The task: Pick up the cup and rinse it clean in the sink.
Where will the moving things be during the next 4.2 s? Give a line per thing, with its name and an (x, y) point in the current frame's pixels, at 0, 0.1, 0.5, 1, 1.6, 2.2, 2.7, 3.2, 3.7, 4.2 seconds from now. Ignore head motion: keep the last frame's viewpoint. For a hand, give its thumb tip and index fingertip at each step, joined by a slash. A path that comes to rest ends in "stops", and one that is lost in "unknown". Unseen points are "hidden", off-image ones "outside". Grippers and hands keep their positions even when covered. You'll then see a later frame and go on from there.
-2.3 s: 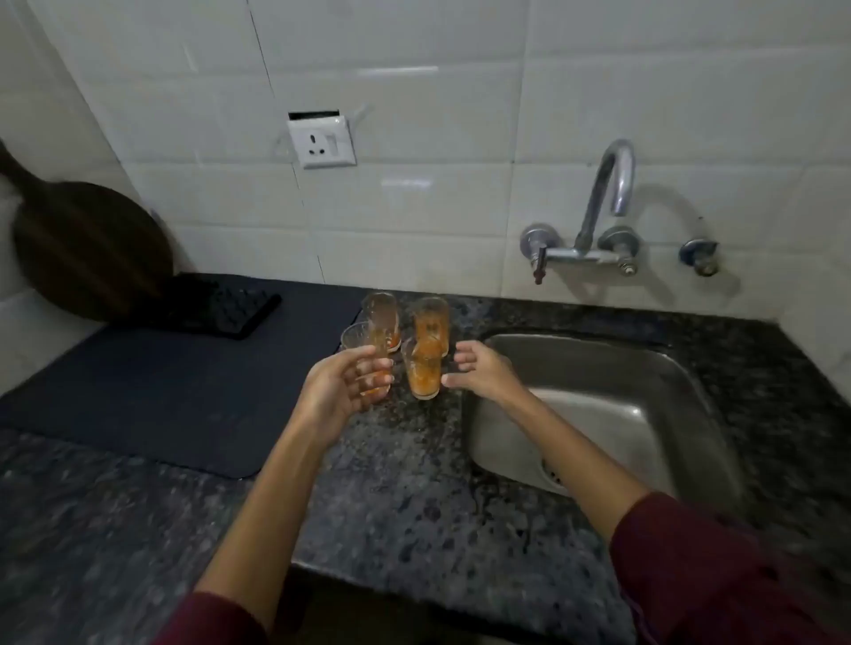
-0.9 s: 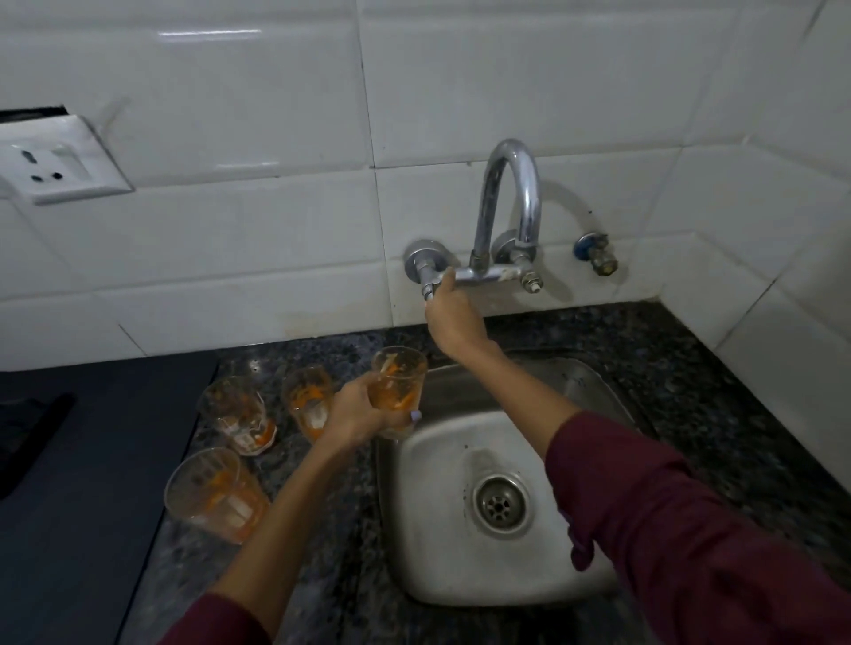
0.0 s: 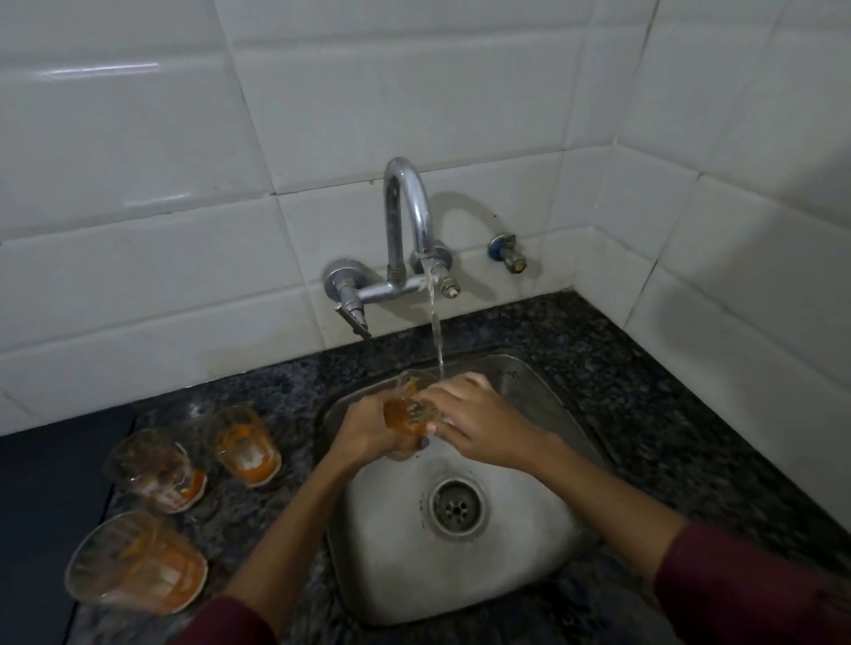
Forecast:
small dotted glass cup: (407, 410) (409, 410) (401, 408) (402, 409) (406, 399) (420, 405) (415, 411) (418, 470) (423, 459) (429, 435)
left hand: (432, 442)/(418, 408) (431, 444)/(419, 401) (390, 383)/(411, 399) (391, 386)/(403, 389) (393, 374)/(409, 384) (395, 379)/(401, 392) (395, 393)/(421, 409) (416, 427)/(447, 464) (450, 455)/(450, 449) (454, 435)/(457, 413)
right hand: (430, 423)/(418, 400) (424, 425)/(418, 423) (415, 426)/(409, 419) (427, 435)/(406, 429) (416, 423)/(394, 411) (423, 433)/(394, 404) (433, 435)/(415, 422) (427, 450)/(425, 439) (441, 414)/(427, 433) (446, 393)/(435, 410)

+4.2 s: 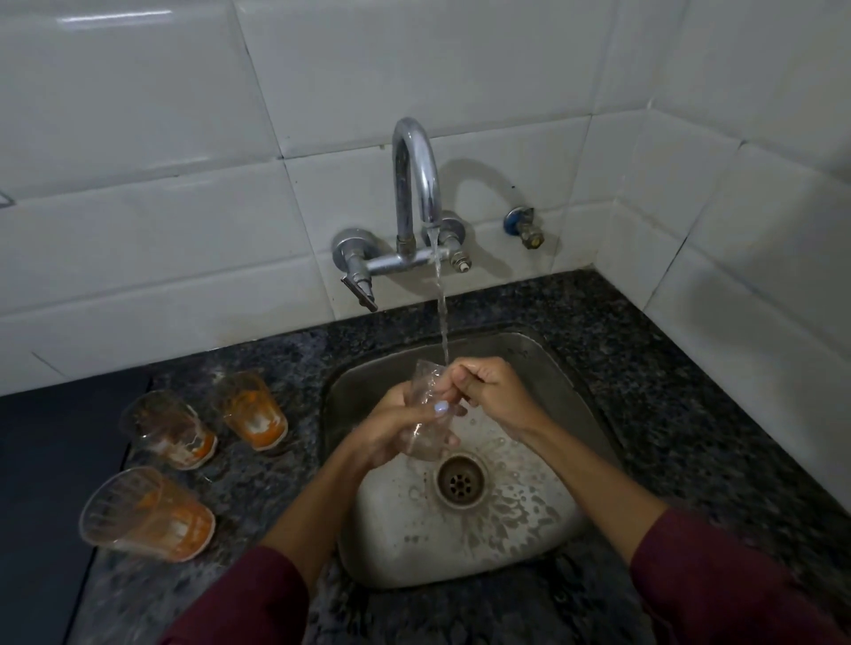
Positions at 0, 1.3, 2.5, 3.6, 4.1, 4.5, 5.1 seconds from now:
small dotted glass cup: (429, 410) (431, 402) (442, 441) (452, 401) (441, 392) (458, 377) (453, 396)
left hand: (455, 410)/(460, 389) (454, 403)/(454, 374) (426, 397)/(432, 405) (441, 361)/(443, 372) (442, 412)/(429, 338) (446, 406)/(424, 344) (433, 405)/(418, 349)
right hand: (450, 369)/(437, 385) (448, 356)/(440, 373) (429, 432)/(437, 400) (438, 427)/(428, 363) (425, 430)/(426, 368) (461, 415)/(455, 352) (447, 425)/(446, 374)

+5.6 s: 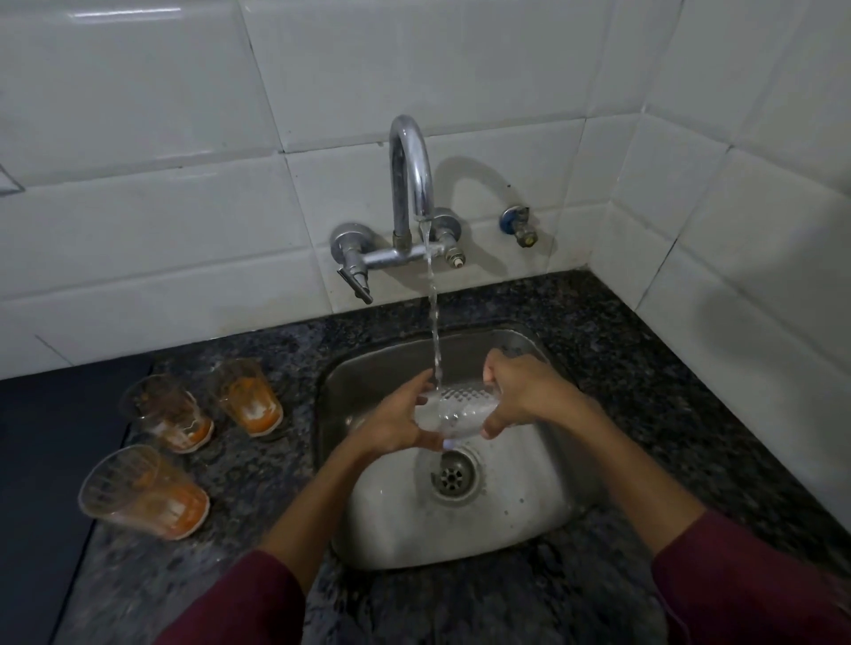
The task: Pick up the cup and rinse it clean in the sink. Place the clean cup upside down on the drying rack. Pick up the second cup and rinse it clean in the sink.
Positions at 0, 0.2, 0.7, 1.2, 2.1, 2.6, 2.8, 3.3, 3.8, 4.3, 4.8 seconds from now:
small dotted glass cup: (459, 411) (453, 417) (397, 408) (306, 375) (98, 316) outside outside outside outside outside hidden
tall ribbed glass cup: (146, 493) (146, 493) (146, 493) (146, 493) (146, 493) (146, 493) (146, 493) (146, 493) (157, 492) (228, 469) (328, 388)
left hand: (454, 444)/(434, 370) (459, 452)/(447, 379) (422, 461)/(402, 416) (334, 410)/(304, 366) (74, 361)/(34, 318) outside outside outside (157, 543)/(134, 464) (241, 496)/(222, 440) (338, 415)/(329, 358)
right hand: (479, 436)/(486, 381) (467, 436)/(467, 384) (375, 439)/(377, 370) (346, 264)/(356, 273) (54, 334)/(90, 284) outside outside outside (179, 407)/(169, 391) (360, 337)/(357, 318) (358, 275)/(363, 252)

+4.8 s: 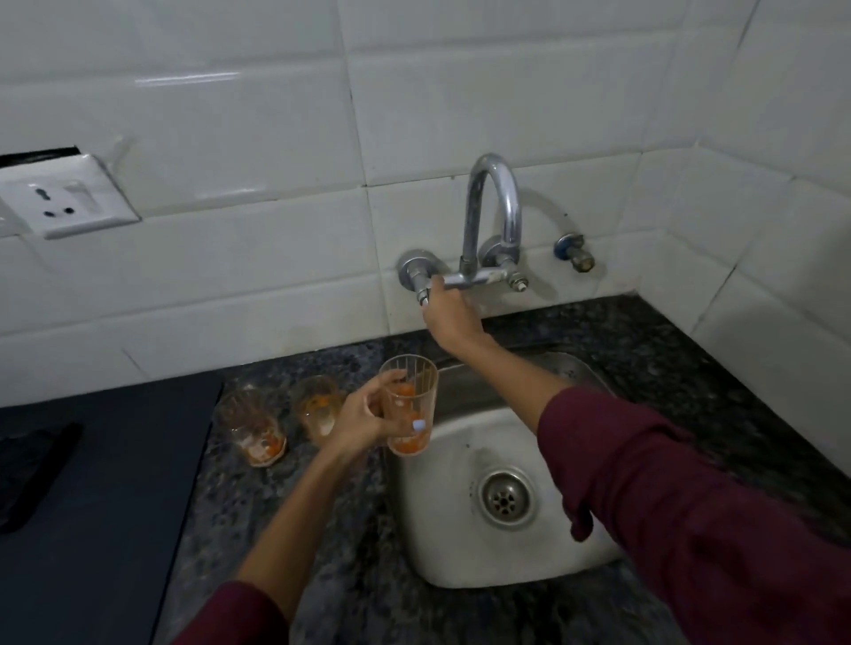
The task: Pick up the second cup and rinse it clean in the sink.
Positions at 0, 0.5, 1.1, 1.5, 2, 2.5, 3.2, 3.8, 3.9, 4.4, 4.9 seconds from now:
tall ribbed glass cup: (408, 404) (443, 421) (470, 387) (471, 393) (468, 387) (466, 396) (468, 401) (468, 499) (468, 498) (483, 466) (499, 417)
left hand: (427, 430)/(408, 376) (461, 442)/(452, 391) (456, 375)/(457, 373) (453, 374)/(451, 377) (444, 373)/(448, 373) (446, 373)/(459, 384) (450, 377)/(465, 394) (475, 437)/(499, 482) (478, 441)/(503, 485) (497, 441)/(511, 442) (535, 424)/(498, 374)
right hand: (432, 297)/(435, 276) (456, 362)/(448, 359) (478, 374)/(467, 371) (480, 375)/(471, 380) (473, 401)/(453, 389) (476, 415)/(452, 396) (499, 420)/(474, 407) (486, 457)/(484, 452) (486, 457)/(483, 455) (504, 413)/(491, 412) (511, 380)/(498, 389)

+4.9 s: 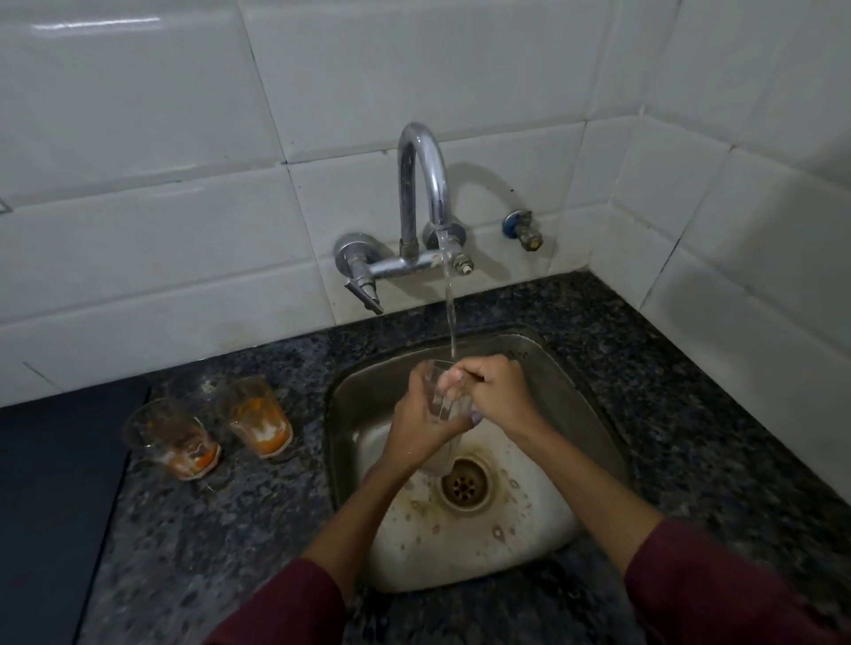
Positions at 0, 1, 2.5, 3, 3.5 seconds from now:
tall ribbed glass cup: (444, 410) (442, 423) (451, 444) (440, 484) (452, 416)
left hand: (479, 416)/(442, 364) (476, 430)/(449, 389) (484, 436)/(445, 392) (478, 451)/(456, 442) (439, 384)/(438, 377)
right hand: (454, 372)/(440, 381) (457, 374)/(447, 388) (465, 403)/(452, 407) (455, 433)/(447, 429) (425, 437)/(461, 363)

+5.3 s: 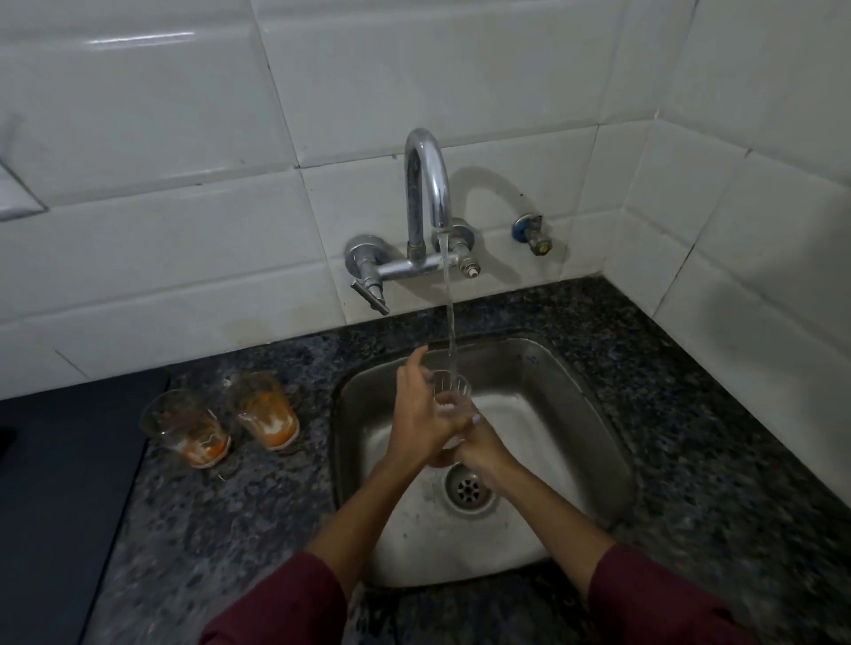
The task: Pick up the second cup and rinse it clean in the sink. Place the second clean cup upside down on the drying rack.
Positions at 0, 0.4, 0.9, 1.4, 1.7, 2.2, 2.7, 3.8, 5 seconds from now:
tall ribbed glass cup: (447, 412) (474, 396) (477, 438) (462, 455) (426, 437) (283, 362) (294, 358) (291, 370) outside
left hand: (481, 417)/(430, 346) (488, 398)/(427, 344) (458, 441)/(426, 403) (480, 505)/(460, 451) (440, 485)/(423, 451) (288, 431)/(266, 388) (330, 378)/(300, 337) (328, 395)/(295, 348) outside
right hand: (423, 441)/(429, 412) (485, 441)/(473, 369) (509, 468)/(499, 414) (462, 474)/(450, 411) (398, 465)/(422, 403) (244, 370)/(283, 325) (260, 324)/(280, 318) (231, 370)/(271, 323) outside

